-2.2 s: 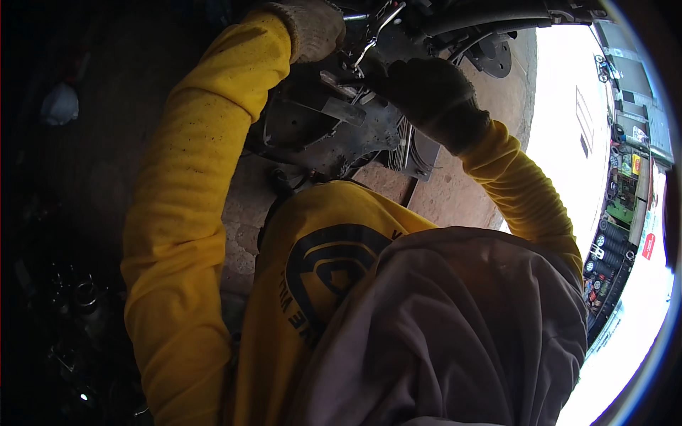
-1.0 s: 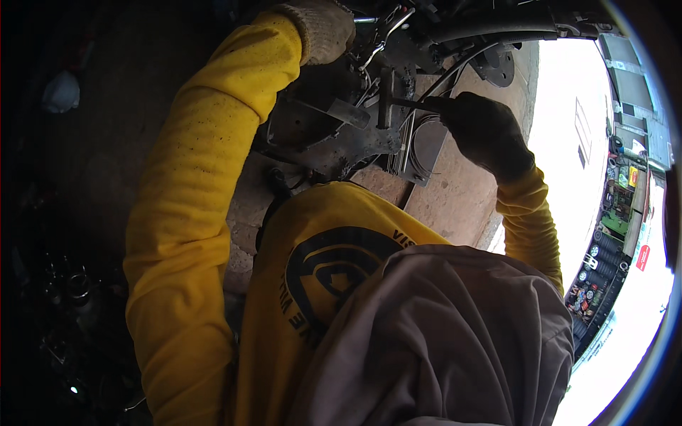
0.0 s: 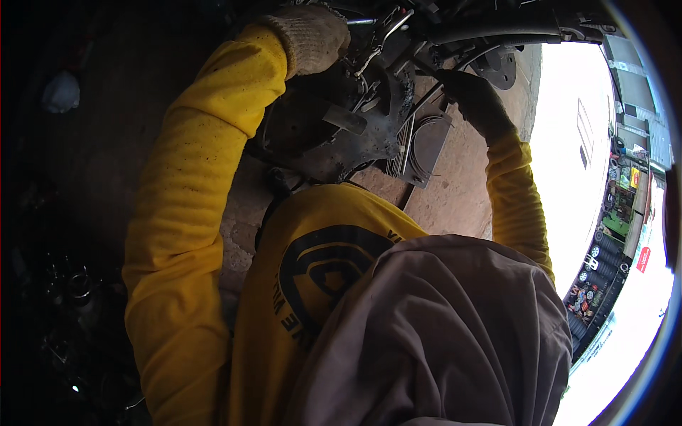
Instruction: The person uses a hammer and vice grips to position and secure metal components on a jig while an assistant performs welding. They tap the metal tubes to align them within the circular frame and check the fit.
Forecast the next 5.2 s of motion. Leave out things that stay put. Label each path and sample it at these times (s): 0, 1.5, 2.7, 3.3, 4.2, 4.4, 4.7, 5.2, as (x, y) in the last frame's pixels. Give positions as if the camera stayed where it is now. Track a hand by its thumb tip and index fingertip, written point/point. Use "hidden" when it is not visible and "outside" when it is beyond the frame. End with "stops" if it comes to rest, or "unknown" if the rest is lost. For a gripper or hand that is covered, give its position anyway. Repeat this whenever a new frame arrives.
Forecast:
left hand: (337, 51)/(333, 50) (337, 52)/(331, 49) (333, 52)/(325, 49) (328, 54)/(318, 49) (315, 55)/(310, 49) (309, 57)/(309, 50) (312, 55)/(312, 48) (312, 59)/(316, 48)
right hand: (449, 88)/(437, 74) (412, 47)/(400, 23) (394, 46)/(386, 39) (395, 65)/(395, 47) (357, 102)/(348, 74) stops

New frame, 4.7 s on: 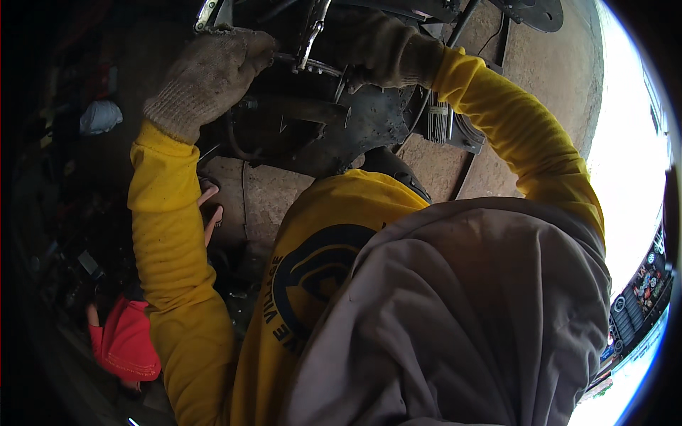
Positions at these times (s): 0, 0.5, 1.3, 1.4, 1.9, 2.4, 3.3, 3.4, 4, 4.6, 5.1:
left hand: (261, 57)/(265, 46) (264, 61)/(269, 44) (326, 196)/(330, 175) (328, 200)/(332, 180) (335, 227)/(340, 209) (333, 132)/(313, 82) (321, 219)/(321, 206) (313, 215)/(314, 206) (302, 203)/(303, 190) (366, 178)/(364, 160) (368, 146)/(362, 133)
right hand: (350, 83)/(330, 58) (351, 82)/(325, 54) (422, 143)/(433, 130) (426, 169)/(436, 163) (422, 220)/(425, 214) (428, 216)/(435, 208) (445, 228)/(453, 217) (441, 222)/(447, 211) (430, 212)/(431, 208) (452, 173)/(450, 175) (441, 167)/(438, 169)

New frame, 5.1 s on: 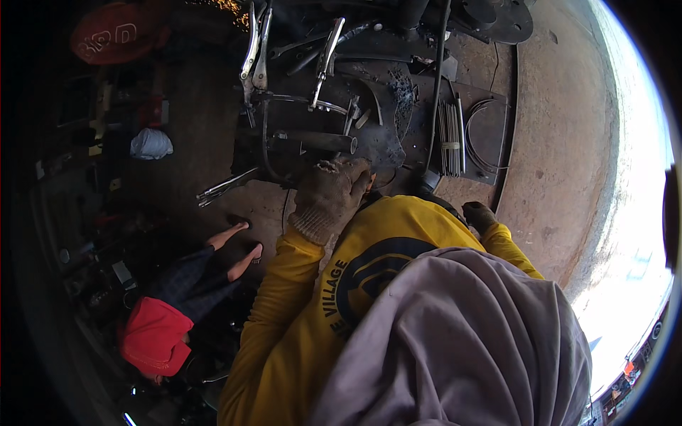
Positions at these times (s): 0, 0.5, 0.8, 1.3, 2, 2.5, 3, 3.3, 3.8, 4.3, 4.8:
black-handled screwdriver: hidden hidden hidden hidden hidden hidden (350, 193) (337, 199) (310, 190) (319, 179) (316, 178)
left hand: (371, 173)/(367, 163) (371, 89)/(364, 81) (366, 91)/(359, 82) (370, 0)/outside outside outside (347, 266)/(336, 216) (334, 294)/(320, 233) (309, 224)/(307, 213) (317, 214)/(315, 199) (310, 204)/(305, 175)
right hand: (462, 205)/(461, 207) (462, 208)/(460, 210) (466, 204)/(464, 208) (471, 209)/(467, 212) (477, 223)/(473, 226) (476, 213)/(474, 213) (383, 157)/(372, 169) (349, 169)/(346, 172) (359, 168)/(354, 170) (393, 177)/(386, 177) (396, 179)/(387, 179)

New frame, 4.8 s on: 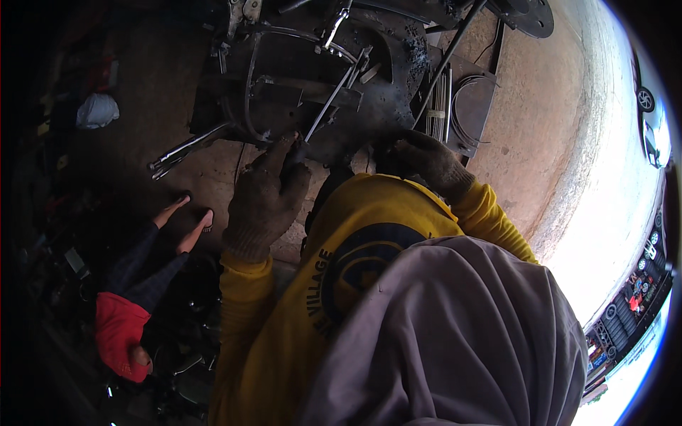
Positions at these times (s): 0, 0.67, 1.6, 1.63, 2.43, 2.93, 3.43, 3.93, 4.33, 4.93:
black-handled screwdriver: (308, 137) (300, 132) (303, 133) (304, 135) (302, 131) (299, 130) stops
left hand: (298, 169)/(295, 134) (288, 168)/(289, 162) (292, 167)/(287, 151) (291, 167)/(284, 148) (298, 167)/(295, 145) (296, 166)/(292, 141) (278, 161)/(280, 149) (281, 162)/(282, 154) (292, 155)/(290, 131) (290, 155)/(286, 134)

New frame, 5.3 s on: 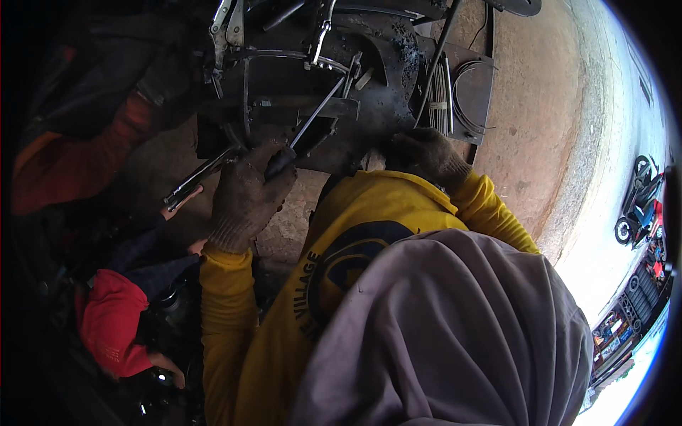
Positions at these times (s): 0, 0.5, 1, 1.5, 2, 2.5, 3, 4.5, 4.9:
black-handled screwdriver: (293, 143) (296, 143) (300, 140) (296, 142) (294, 144) (284, 164) (412, 117) (341, 29) (362, 6)
left hand: (287, 173)/(285, 159) (286, 174)/(287, 165) (300, 168)/(294, 149) (285, 184)/(282, 172) (282, 183)/(282, 174) (277, 199)/(265, 166) (385, 191)/(368, 131) (355, 182)/(348, 157) (355, 184)/(346, 161)
right hand: (400, 157)/(385, 143) (398, 151)/(391, 143) (365, 151)/(352, 141) (316, 132)/(308, 143) (303, 129)/(296, 140) (322, 159)/(315, 161) (370, 173)/(349, 137) (320, 0)/outside outside

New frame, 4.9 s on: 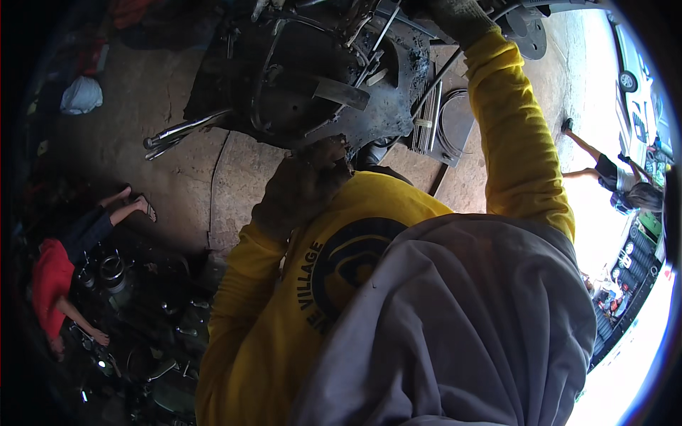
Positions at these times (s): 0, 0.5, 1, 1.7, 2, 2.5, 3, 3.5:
black-handled screwdriver: (394, 13) (390, 22) (389, 23) (383, 23) (383, 24) (380, 25) (381, 19) (389, 12)
left hand: (348, 174)/(344, 149) (344, 169)/(347, 146) (347, 168)/(348, 146) (351, 165)/(352, 147) (345, 164)/(348, 144) outside outside outside
right hand: outside outside outside outside (383, 9)/outside outside outside (468, 85)/(457, 77)

